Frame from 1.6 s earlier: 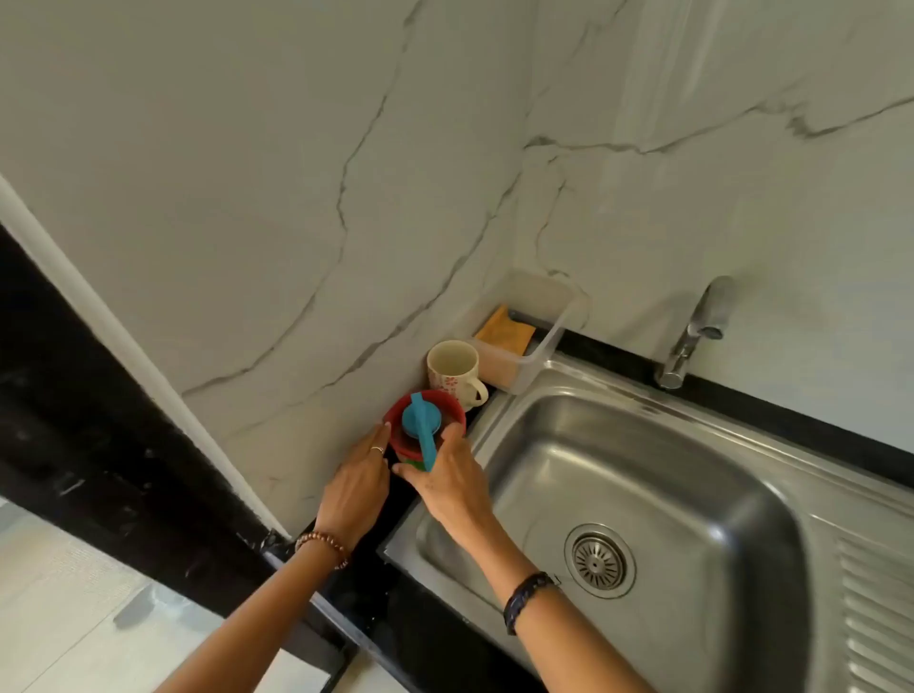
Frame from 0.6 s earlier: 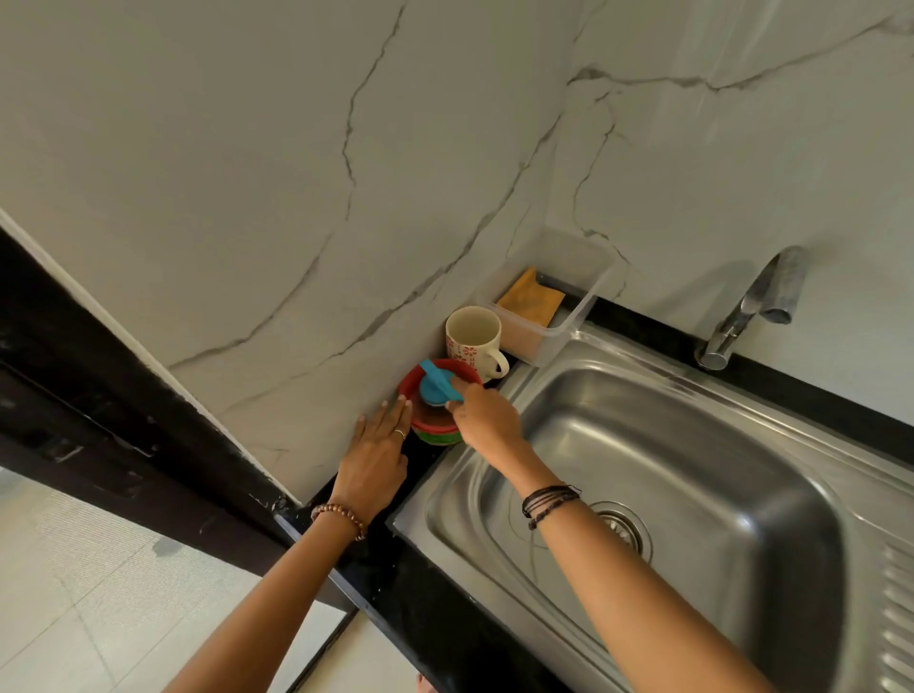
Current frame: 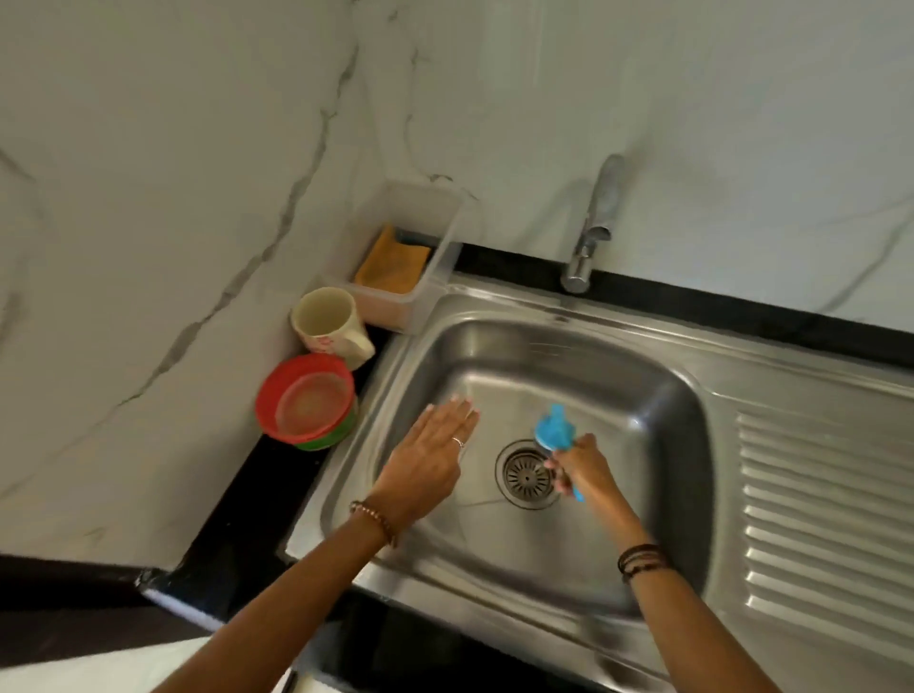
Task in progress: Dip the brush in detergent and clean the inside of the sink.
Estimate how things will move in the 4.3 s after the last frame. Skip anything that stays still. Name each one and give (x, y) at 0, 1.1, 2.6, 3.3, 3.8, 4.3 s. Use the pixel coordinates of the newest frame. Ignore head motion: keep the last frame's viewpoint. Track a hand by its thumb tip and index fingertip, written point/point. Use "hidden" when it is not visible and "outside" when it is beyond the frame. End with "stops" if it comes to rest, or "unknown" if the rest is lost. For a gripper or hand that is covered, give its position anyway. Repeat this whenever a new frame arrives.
blue dish brush: (557, 434) (531, 431) (483, 375) (467, 448) (456, 454) (457, 447)
left hand: (444, 454)/(467, 414) (426, 431)/(427, 408) (407, 493)/(404, 485) (413, 507)/(396, 505) (390, 535)/(378, 525) (399, 512)/(391, 513)
right hand: (558, 453)/(562, 450) (548, 443)/(551, 458) (483, 380)/(494, 392) (470, 467)/(479, 476) (469, 456)/(480, 467) (461, 461)/(475, 472)

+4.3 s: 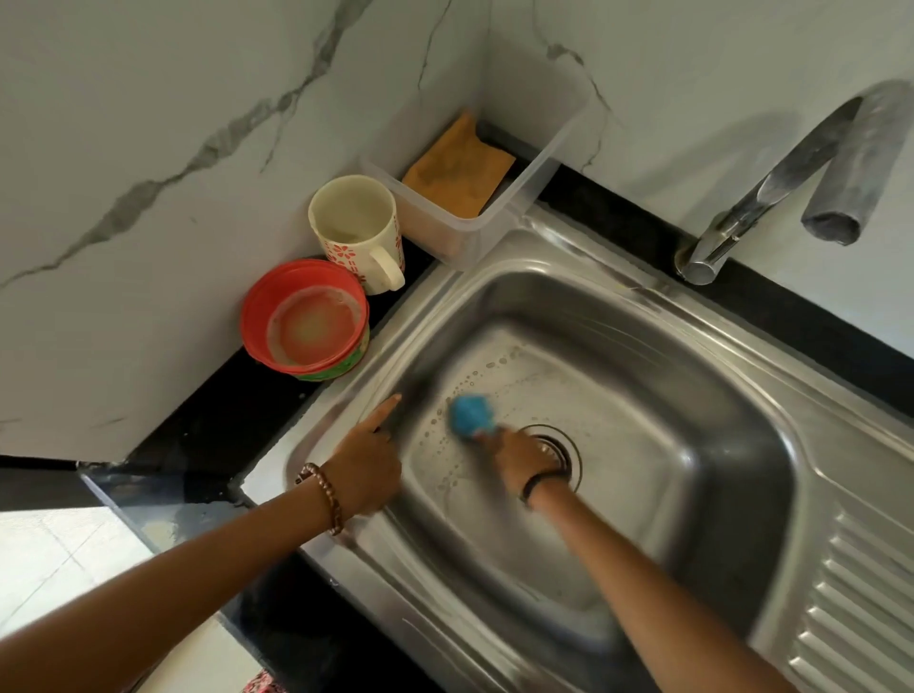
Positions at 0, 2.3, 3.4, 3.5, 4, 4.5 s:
blue dish brush: (471, 417) (617, 504) (636, 490) (604, 540) (484, 472) (426, 487)
left hand: (384, 472)/(376, 467) (473, 541)/(453, 535) (495, 683)/(453, 564) (455, 646)/(434, 567) (415, 570)/(412, 517) (410, 571)/(412, 514)
right hand: (471, 437)/(483, 449) (629, 504)/(628, 509) (635, 512)/(641, 511) (614, 542)/(627, 546) (490, 494)/(500, 502) (426, 503)/(439, 505)

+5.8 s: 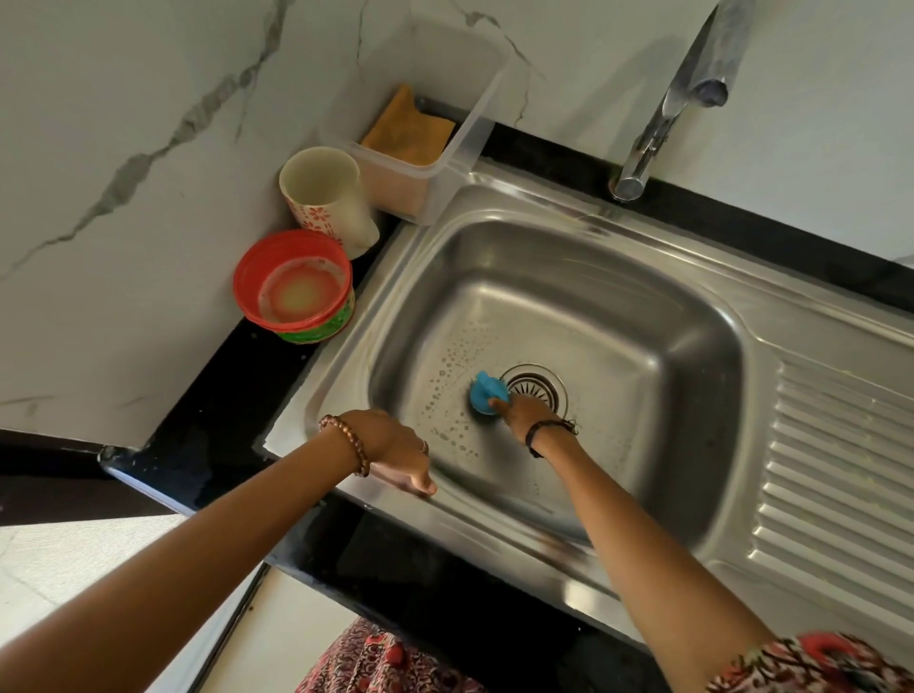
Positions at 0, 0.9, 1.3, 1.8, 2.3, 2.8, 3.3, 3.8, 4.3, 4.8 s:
blue dish brush: (490, 394) (501, 395) (521, 396) (545, 402) (451, 444) (480, 469) (514, 483) (555, 409) (593, 342) (512, 385)
left hand: (437, 482)/(421, 457) (445, 472)/(424, 439) (446, 471)/(418, 438) (445, 470)/(424, 438) (441, 461)/(415, 450) (443, 467)/(426, 456) (447, 470)/(434, 466) unknown
right hand: (498, 399)/(511, 414) (498, 413)/(507, 409) (517, 404)/(527, 413) (541, 405)/(551, 420) (453, 455)/(460, 468) (496, 475)/(512, 493) (523, 487)/(529, 503) unknown

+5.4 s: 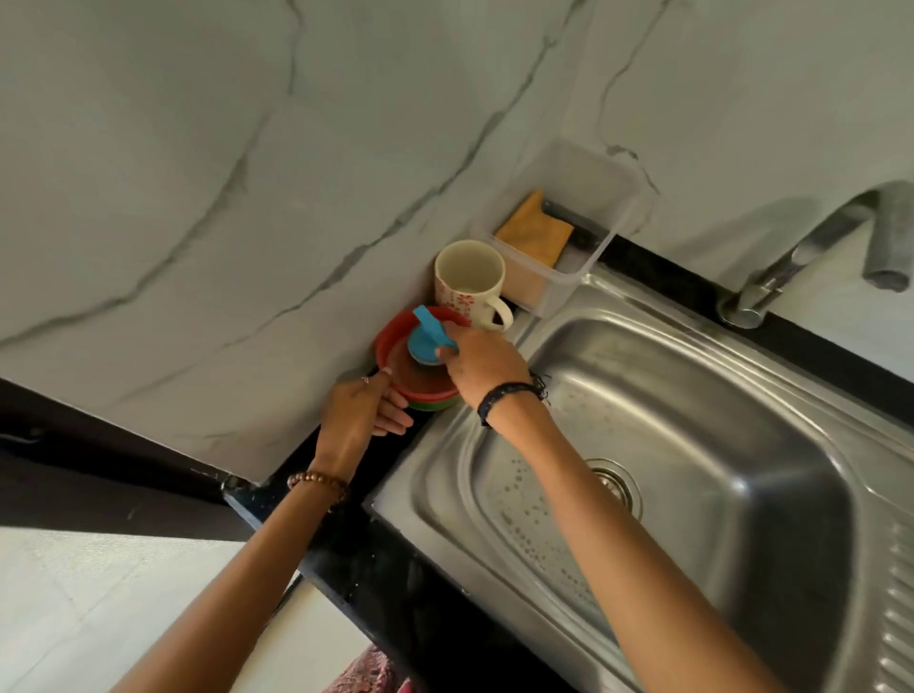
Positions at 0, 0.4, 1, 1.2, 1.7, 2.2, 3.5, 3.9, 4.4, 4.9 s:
blue dish brush: (430, 339) (412, 342) (633, 405) (635, 371) (534, 417) (523, 452) (509, 460) (503, 495) (508, 505) (508, 496)
left hand: (383, 367)/(406, 402) (385, 370)/(406, 404) (530, 433)/(501, 453) (493, 453)/(491, 448) (471, 449)/(476, 447) (471, 464)/(476, 472) (433, 436)/(505, 422) (453, 442)/(483, 451) (458, 452)/(473, 462) (451, 475)/(466, 488)
right hand: (432, 347)/(428, 327) (424, 349)/(418, 325) (642, 410)/(633, 410) (629, 381)/(632, 379) (535, 432)/(549, 428) (521, 461)/(538, 467) (519, 482)/(528, 484) (518, 522)/(517, 524) (529, 529)/(532, 538) (526, 522)/(537, 529)

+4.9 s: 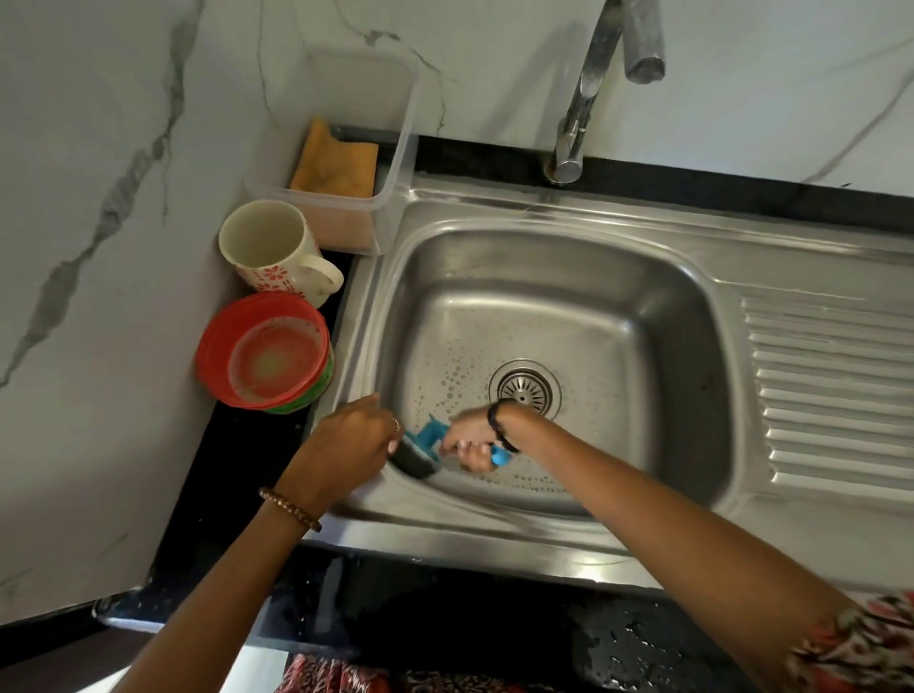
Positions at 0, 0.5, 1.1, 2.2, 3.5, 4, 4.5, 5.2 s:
blue dish brush: (427, 444) (426, 444) (451, 455) (657, 480) (255, 337) (251, 339) (640, 434) (654, 327)
left hand: (364, 455)/(381, 460) (375, 469)/(382, 472) (406, 476)/(409, 483) (476, 490)/(477, 488) (233, 398)/(277, 414) (230, 399)/(276, 415) (571, 480)/(568, 491) (631, 527)/(605, 527)
right hand: (456, 458)/(465, 460) (495, 451)/(504, 462) (516, 474)/(522, 486) (657, 473)/(671, 471) (256, 342)/(281, 351) (255, 340)/(275, 337) (647, 427)/(635, 419) (647, 352)/(644, 345)

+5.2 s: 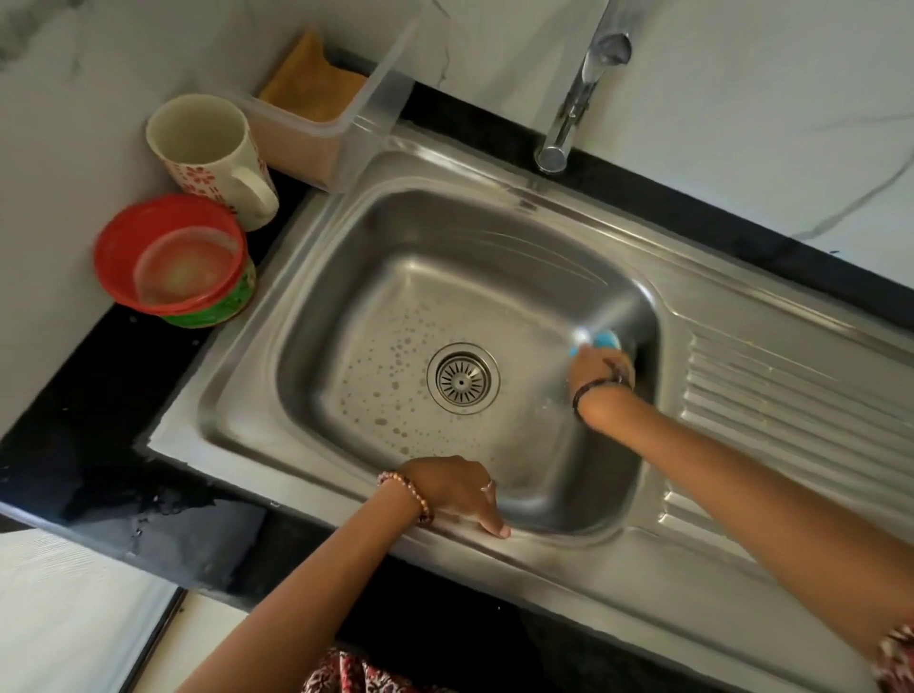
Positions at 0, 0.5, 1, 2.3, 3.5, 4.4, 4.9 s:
blue dish brush: (601, 343) (587, 361) (539, 436) (604, 323) (574, 445) (585, 331) (537, 484)
left hand: (509, 530)/(488, 524) (508, 528)/(491, 523) (509, 526)/(486, 515) (518, 518)/(482, 512) (519, 519)/(488, 509) (520, 520)/(491, 511) (485, 484)/(481, 482)
right hand: (586, 365)/(588, 359) (572, 387)/(568, 378) (552, 437)/(553, 442) (628, 349)/(619, 343) (570, 432)/(574, 441) (593, 343)/(590, 347) (536, 469)/(539, 478)

